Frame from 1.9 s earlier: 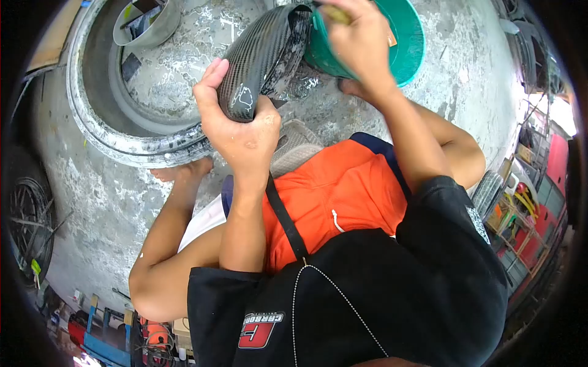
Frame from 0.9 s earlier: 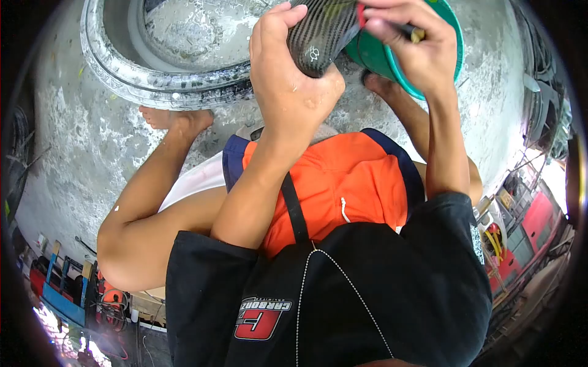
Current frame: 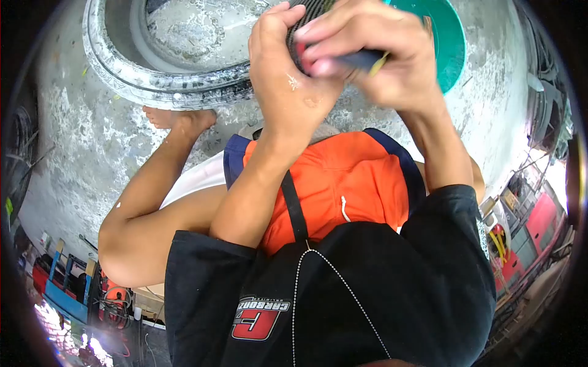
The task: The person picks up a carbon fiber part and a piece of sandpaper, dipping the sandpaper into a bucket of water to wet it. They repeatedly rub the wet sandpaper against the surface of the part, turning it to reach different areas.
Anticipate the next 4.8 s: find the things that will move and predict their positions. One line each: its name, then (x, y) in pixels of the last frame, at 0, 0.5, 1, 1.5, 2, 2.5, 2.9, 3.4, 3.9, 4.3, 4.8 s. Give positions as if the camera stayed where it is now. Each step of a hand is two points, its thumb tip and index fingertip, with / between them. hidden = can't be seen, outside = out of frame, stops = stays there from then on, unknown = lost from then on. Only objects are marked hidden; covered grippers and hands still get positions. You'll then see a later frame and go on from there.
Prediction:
curved black carbon fiber part: (311, 13) (305, 10) (310, 31) (312, 4) (323, 26) (326, 22) (329, 15) (327, 21) (326, 17) (312, 15) (326, 8)
sandpaper wrapped around red sanding block: (354, 61) (352, 61) (375, 30) (330, 85) (397, 1) (382, 35) (315, 105) (389, 12) (410, 43) (371, 63) (324, 107)
left hand: (344, 59)/(301, 15) (327, 55)/(298, 12) (330, 51)/(295, 14) (327, 57)/(300, 17) (318, 57)/(298, 15) (320, 57)/(300, 13) (321, 58)/(295, 16) (318, 54)/(302, 13) (309, 49)/(293, 10) (319, 54)/(294, 10) (324, 60)/(300, 18)
right hand: (332, 57)/(324, 43) (338, 63)/(323, 51) (335, 40)/(339, 25) (319, 66)/(320, 50) (372, 9)/outside (361, 50)/(353, 15) (335, 72)/(330, 34) (371, 10)/outside (407, 43)/(405, 33) (368, 54)/(339, 35) (331, 70)/(309, 53)

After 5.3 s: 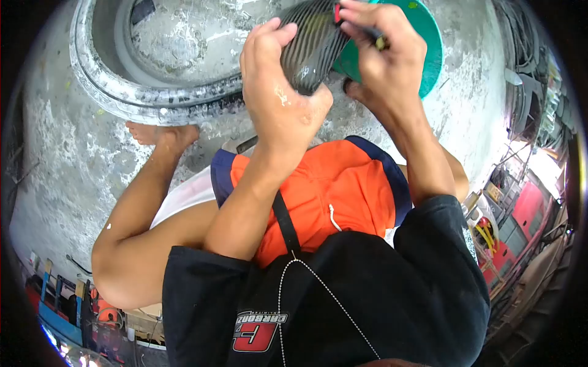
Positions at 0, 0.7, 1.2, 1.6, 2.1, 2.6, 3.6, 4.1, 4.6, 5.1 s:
curved black carbon fiber part: (312, 44) (301, 43) (306, 46) (327, 34) (320, 35) (300, 39) (309, 36) (305, 39) (306, 39) (319, 31)
sandpaper wrapped around red sanding block: (367, 33) (342, 54) (338, 54) (342, 104) (388, 63) (340, 66) (320, 102) (350, 65) (357, 49) (288, 123)
left hand: (320, 67)/(294, 29) (310, 73)/(290, 31) (311, 74)/(295, 33) (295, 70)/(288, 27) (288, 68)/(284, 25) (300, 68)/(284, 26) (304, 68)/(283, 29) (302, 65)/(282, 27) (306, 67)/(285, 30) (301, 58)/(282, 28)
right hand: (347, 41)/(333, 29) (340, 55)/(324, 39) (355, 41)/(342, 21) (372, 77)/(311, 41) (386, 64)/(385, 56) (335, 65)/(339, 36) (326, 94)/(325, 62) (335, 73)/(336, 45) (342, 49)/(348, 25) (309, 87)/(304, 61)

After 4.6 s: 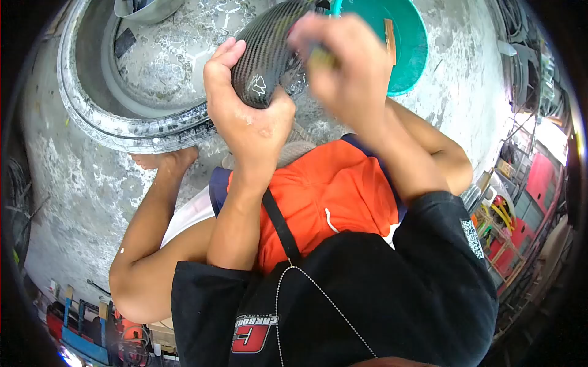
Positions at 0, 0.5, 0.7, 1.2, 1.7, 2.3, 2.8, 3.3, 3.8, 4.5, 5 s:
curved black carbon fiber part: (266, 53) (277, 42) (251, 58) (256, 58) (223, 46) (229, 34) (227, 51) (240, 66) (223, 48) (317, 22) (281, 34)
sandpaper wrapped around red sanding block: (317, 53) (256, 143) (278, 78) (291, 44) (323, 41) (390, 16) (271, 93) (295, 51) (407, 6) (381, 79) (380, 101)
left hand: (274, 80)/(243, 50) (265, 74)/(239, 48) (278, 76)/(240, 49) (271, 78)/(238, 47) (213, 91)/(183, 53) (215, 83)/(191, 46) (257, 88)/(221, 62) (253, 87)/(220, 60) (209, 103)/(185, 67) (290, 98)/(277, 51) (134, 84)/(157, 37)
right hand: (304, 56)/(301, 31) (273, 103)/(257, 81) (272, 86)/(265, 62) (298, 50)/(279, 18) (348, 38)/outside (369, 12)/outside (260, 82)/(238, 90) (277, 57)/(258, 56) (385, 3)/outside (387, 53)/(341, 50) (385, 95)/(350, 89)

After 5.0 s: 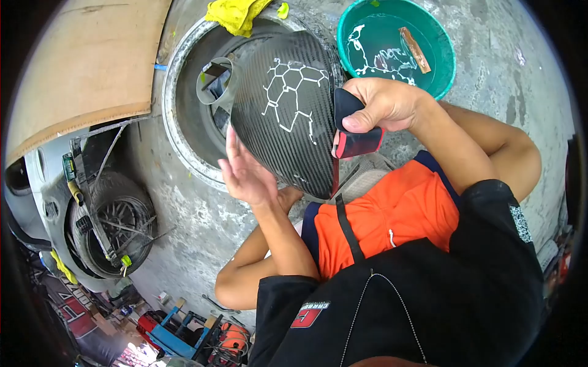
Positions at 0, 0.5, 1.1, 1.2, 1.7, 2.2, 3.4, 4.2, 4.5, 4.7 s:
curved black carbon fiber part: (285, 112) (281, 138) (280, 141) (280, 134) (255, 127) (286, 131) (240, 150) (264, 135) (251, 138) (245, 139)
sandpaper wrapped around red sanding block: (355, 130) (382, 60) (357, 56) (327, 125) (308, 99) (318, 54) (345, 77) (318, 72) (316, 89) (350, 56)
left hand: (223, 159)/(231, 127) (268, 170)/(247, 172) (232, 147)/(252, 130) (234, 141)/(251, 124) (214, 163)/(225, 142) (231, 162)/(257, 133) (201, 173)/(213, 149) (218, 157)/(236, 133) (211, 167)/(225, 148) (212, 171)/(220, 155)
right hand: (346, 128)/(332, 131) (371, 68)/(362, 55) (341, 67)/(340, 60) (332, 120)/(308, 118) (288, 95)/(287, 94) (303, 42)/(295, 46) (316, 77)/(332, 81) (301, 83)/(294, 74) (307, 92)/(301, 84) (326, 61)/(320, 53)

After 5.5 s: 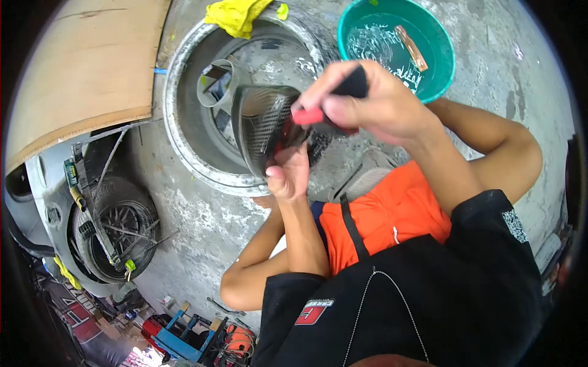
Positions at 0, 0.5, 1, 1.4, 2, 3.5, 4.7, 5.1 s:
curved black carbon fiber part: (266, 124) (320, 133) (312, 121) (325, 122) (324, 128) (338, 122) (331, 123) (324, 131)
sandpaper wrapped around red sanding block: (338, 96) (338, 99) (349, 111) (389, 50) (364, 81) (361, 92) (348, 82) (346, 96)
left hand: (271, 176)/(270, 118) (311, 162)/(320, 129) (274, 115)/(277, 119) (311, 98)/(301, 94) (322, 85)/(312, 79) (330, 90)/(311, 85) (318, 85)/(323, 85) (314, 85)/(316, 82)
right hand: (326, 108)/(312, 105) (332, 96)/(320, 96) (339, 121)/(339, 120) (376, 57)/(376, 49) (345, 88)/(359, 90) (338, 91)/(350, 99) (332, 94)/(354, 98) (340, 104)/(334, 95)

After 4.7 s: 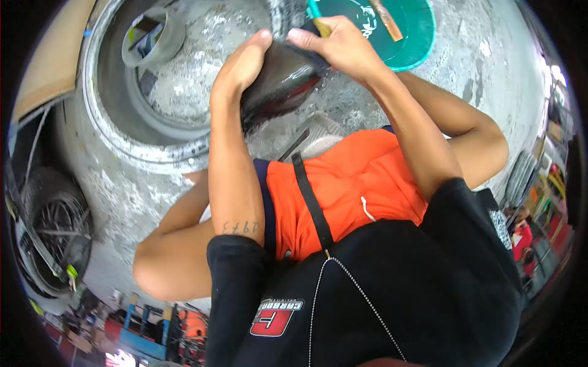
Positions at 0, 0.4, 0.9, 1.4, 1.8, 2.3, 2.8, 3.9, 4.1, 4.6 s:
curved black carbon fiber part: (280, 81) (270, 91) (270, 91) (273, 87) (271, 88) (281, 84) (286, 83) stops
sandpaper wrapped around red sanding block: (316, 31) (311, 48) (309, 52) (312, 52) (355, 40) (343, 70) (340, 59) (345, 62) (348, 65) (326, 38)
left hand: (271, 34)/(275, 37) (266, 34)/(266, 34) (267, 33)/(265, 33) (263, 35)/(266, 32) (287, 35)/(261, 35) (284, 40)/(264, 35) (285, 36)/(267, 37) (287, 38)/(269, 36) (285, 38)/(270, 38) (280, 34)/(269, 37)
right hand: (294, 42)/(319, 52) (302, 55)/(295, 45) (297, 51)/(291, 44) (317, 51)/(304, 45) (355, 44)/(354, 34) (314, 61)/(322, 55) (314, 61)/(320, 55) (316, 56)/(325, 60) (311, 52)/(334, 68) (297, 34)/(315, 45)

